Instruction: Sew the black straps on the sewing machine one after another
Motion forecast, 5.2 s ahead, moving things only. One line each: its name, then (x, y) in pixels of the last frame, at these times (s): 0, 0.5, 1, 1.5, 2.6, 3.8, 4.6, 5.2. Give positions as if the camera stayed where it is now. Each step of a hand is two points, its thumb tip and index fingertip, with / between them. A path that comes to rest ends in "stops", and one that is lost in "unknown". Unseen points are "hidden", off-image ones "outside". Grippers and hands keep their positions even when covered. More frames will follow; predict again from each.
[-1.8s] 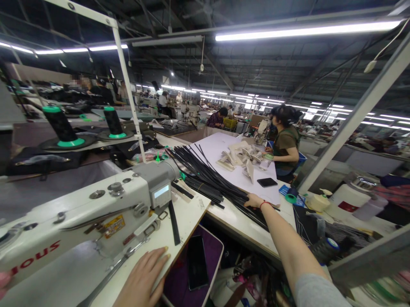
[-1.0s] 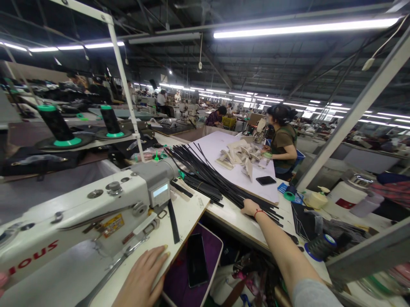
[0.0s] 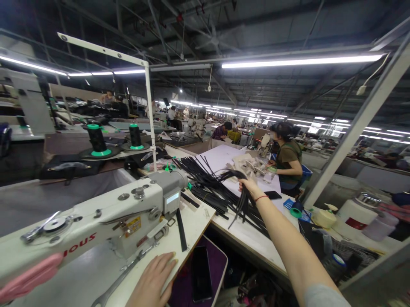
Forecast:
bundle of black straps: (230, 203) (217, 201) (174, 230) (169, 225) (178, 220) stops
loose bunch of black straps: (229, 198) (229, 198) (229, 198) (229, 198) (246, 203) (243, 202) stops
left hand: (167, 277)/(177, 262) (170, 276)/(171, 256) (158, 255)/(159, 240) (152, 272)/(161, 251) (187, 274)/(199, 265) stops

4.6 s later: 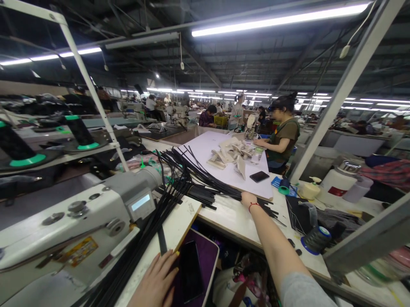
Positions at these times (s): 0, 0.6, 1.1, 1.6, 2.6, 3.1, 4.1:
right hand: (240, 200)/(242, 197) (241, 190)/(243, 187) (239, 198)/(241, 196) unknown

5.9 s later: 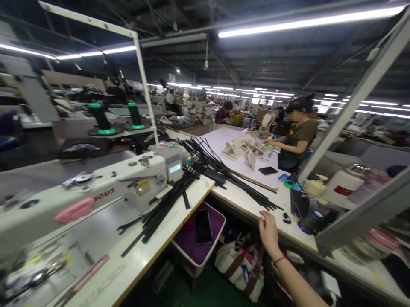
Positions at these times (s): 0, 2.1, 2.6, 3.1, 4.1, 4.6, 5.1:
thread snips: hidden hidden (67, 270) outside outside (61, 286) outside

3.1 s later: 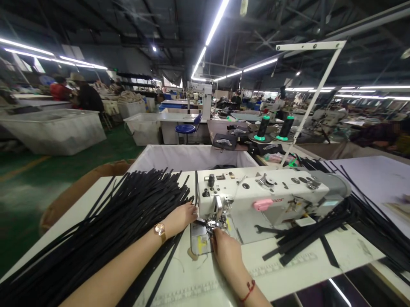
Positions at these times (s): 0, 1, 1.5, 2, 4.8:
thread snips: (211, 232) (211, 235) (235, 252) (163, 305) hidden
right hand: (217, 237)/(215, 237) (216, 238)/(213, 238) (240, 259)/(239, 249) (170, 303)/(164, 298) unknown

